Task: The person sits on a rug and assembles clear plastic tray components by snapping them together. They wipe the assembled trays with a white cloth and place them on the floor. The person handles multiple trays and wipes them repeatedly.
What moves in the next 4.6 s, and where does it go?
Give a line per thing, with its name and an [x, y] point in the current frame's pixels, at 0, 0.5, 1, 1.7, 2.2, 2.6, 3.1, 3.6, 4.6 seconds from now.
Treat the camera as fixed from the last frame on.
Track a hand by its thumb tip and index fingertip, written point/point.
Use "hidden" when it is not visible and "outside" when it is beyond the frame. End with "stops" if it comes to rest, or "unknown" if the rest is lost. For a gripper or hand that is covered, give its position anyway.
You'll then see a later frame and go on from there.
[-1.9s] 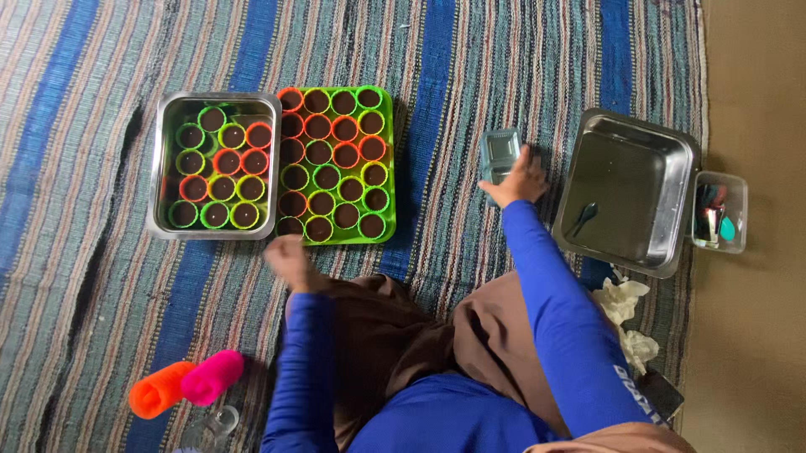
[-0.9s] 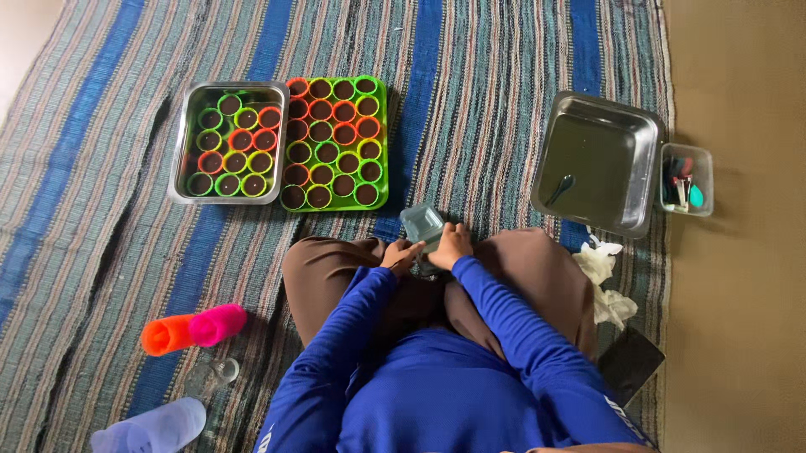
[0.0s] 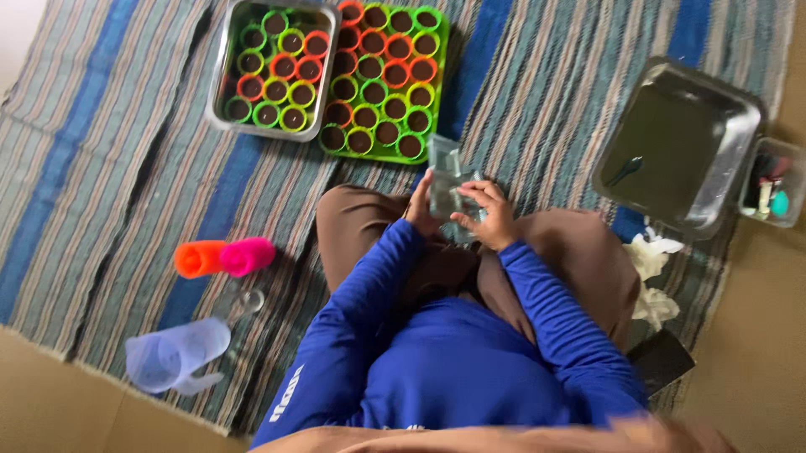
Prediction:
stack of clear plastic clamshell trays: [445, 176] [450, 175] [449, 175] [458, 175] [437, 142] [419, 106] [419, 106] [429, 108] [434, 114]
clear plastic clamshell tray: hidden hidden hidden [478, 177] [531, 125] [484, 87] [461, 101] stops
left hand: [427, 172]/[449, 177] [440, 176]/[461, 182] [445, 176]/[458, 182] [448, 174]/[457, 182] [426, 141]/[454, 143] [403, 105]/[434, 102] [406, 105]/[435, 106] [419, 119]/[436, 121] [435, 127]/[440, 120]
right hand: [450, 213]/[459, 185] [447, 219]/[452, 208] [463, 204]/[459, 203] [478, 185]/[478, 190] [531, 150]/[528, 144] [483, 119]/[475, 113] [456, 146]/[459, 140] [435, 147]/[433, 141] [443, 140]/[447, 141]

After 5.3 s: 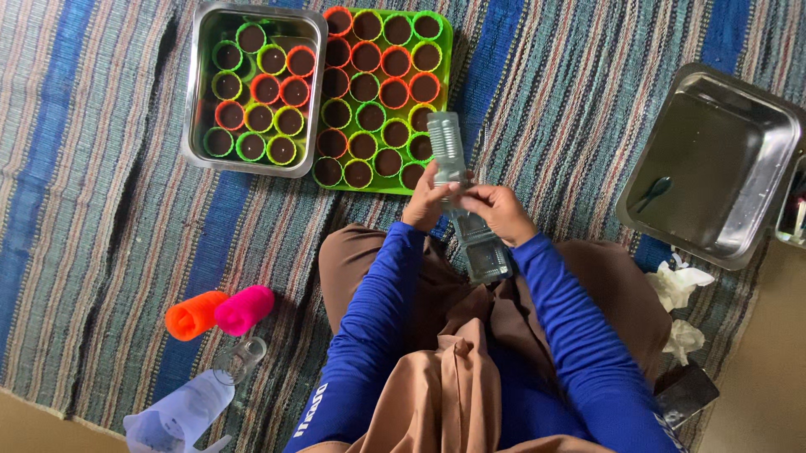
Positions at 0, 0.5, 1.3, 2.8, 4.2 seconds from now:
stack of clear plastic clamshell trays: [447, 154] [449, 154] [411, 152] [443, 156] [451, 161]
clear plastic clamshell tray: hidden [472, 149] [506, 86] [478, 99] [478, 99]
left hand: [465, 184]/[453, 154] [470, 186]/[456, 160] [406, 156]/[434, 147] [444, 172]/[452, 149] [451, 182]/[458, 161]
right hand: [455, 200]/[456, 200] [466, 194]/[471, 203] [497, 122]/[504, 120] [468, 184]/[473, 189] [479, 186]/[482, 191]

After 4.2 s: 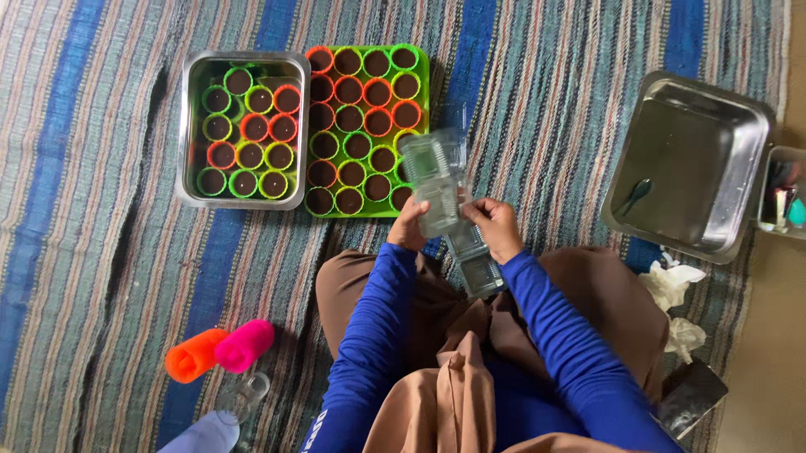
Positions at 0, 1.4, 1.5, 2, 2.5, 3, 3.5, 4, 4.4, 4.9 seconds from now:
stack of clear plastic clamshell trays: [429, 184] [416, 177] [409, 175] [388, 170] [397, 171] [405, 172] [412, 175] stops
clear plastic clamshell tray: [451, 170] [460, 159] [487, 118] [470, 83] [453, 113] stops
left hand: [431, 203]/[436, 183] [427, 183]/[423, 173] [421, 174]/[423, 164] [362, 172]/[399, 155] [371, 175]/[402, 156] [385, 172]/[407, 159] [397, 169]/[422, 161] [402, 169]/[421, 157] [405, 175]/[408, 155] [408, 172]/[415, 160]
right hand: [459, 205]/[463, 209] [478, 176]/[478, 180] [504, 139]/[503, 147] [487, 100]/[489, 101] [470, 127]/[470, 126] [441, 168]/[446, 181] [438, 196]/[447, 199] [437, 197]/[450, 201] [436, 195]/[450, 188] [426, 221]/[422, 215]

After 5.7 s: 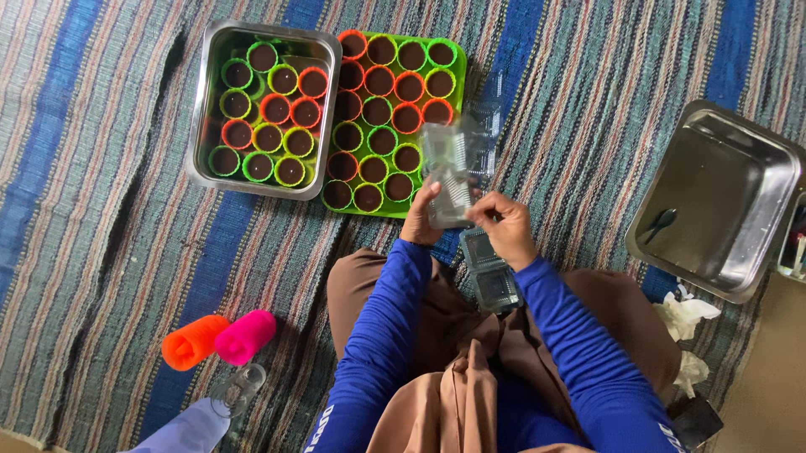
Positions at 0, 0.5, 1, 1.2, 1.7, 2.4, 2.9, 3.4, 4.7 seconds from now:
clear plastic clamshell tray: [461, 170] [525, 63] [487, 70] [485, 70] [493, 74] stops
left hand: [444, 184]/[447, 164] [424, 172]/[433, 162] [429, 174]/[436, 160] [429, 174]/[436, 160] [436, 177]/[435, 162] [456, 193]/[462, 165] [438, 183]/[442, 163] [435, 182]/[437, 165] [454, 196]/[458, 165]
right hand: [460, 215]/[468, 218] [532, 99]/[530, 95] [489, 98]/[483, 90] [490, 101]/[483, 94] [457, 191]/[468, 185] [477, 209]/[489, 213] [520, 206]/[537, 206] [518, 211]/[536, 217] [479, 205]/[480, 211]

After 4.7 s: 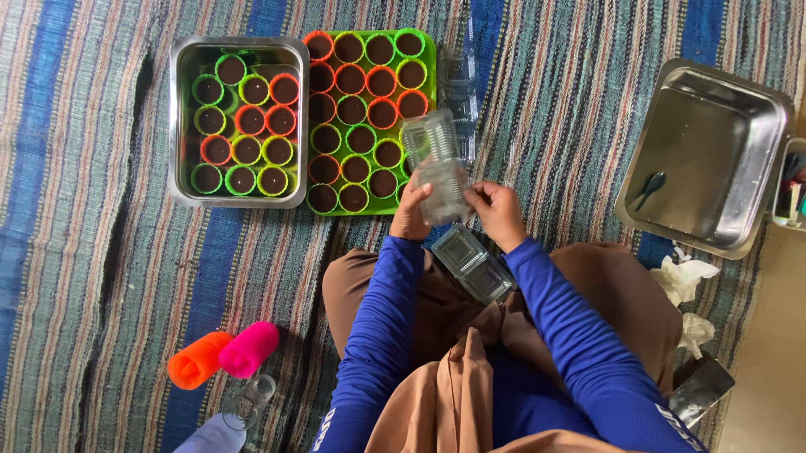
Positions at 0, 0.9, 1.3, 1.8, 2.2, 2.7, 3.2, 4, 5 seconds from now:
stack of clear plastic clamshell trays: [436, 167] [430, 169] [418, 175] [417, 171] [418, 173] [420, 173] [421, 177] [422, 176] [425, 171]
clear plastic clamshell tray: hidden hidden [455, 154] [505, 125] [496, 136] [497, 142] stops
right hand: [459, 192]/[461, 198] [466, 189]/[461, 182] [481, 174]/[485, 174] [523, 140]/[528, 142] [507, 152]/[518, 153] [492, 152]/[500, 155] [450, 188]/[461, 186] [450, 188]/[459, 186] [523, 98]/[531, 98]

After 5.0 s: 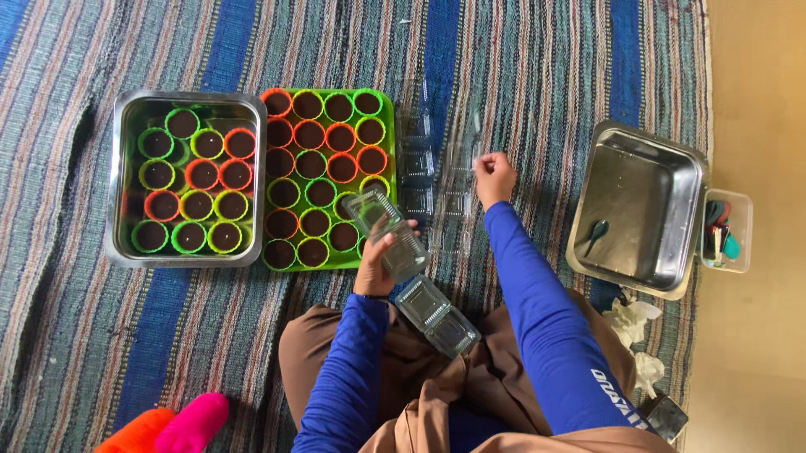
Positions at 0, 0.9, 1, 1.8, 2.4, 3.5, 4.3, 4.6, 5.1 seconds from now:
clear plastic clamshell tray: [463, 151] [461, 158] [463, 168] [463, 168] [476, 163] [449, 172] [449, 172] [449, 172] hidden
clear plastic clamshell tray: hidden hidden hidden hidden hidden hidden [415, 227] [414, 214] [446, 179]
left hand: [392, 236]/[390, 214] [390, 236]/[393, 215] [391, 235]/[393, 216] [389, 231]/[391, 215] [389, 228]/[390, 212] [378, 227]/[393, 222] [398, 239]/[398, 213] [398, 242]/[394, 212] [392, 235]/[383, 210]
right hand: [475, 160]/[482, 161] [451, 173]/[463, 171] [436, 194]/[444, 194] [485, 199]/[483, 215] [506, 143]/[505, 144] [404, 240]/[417, 246] [425, 247]/[429, 259] [426, 244]/[433, 245] [455, 188]/[455, 194]

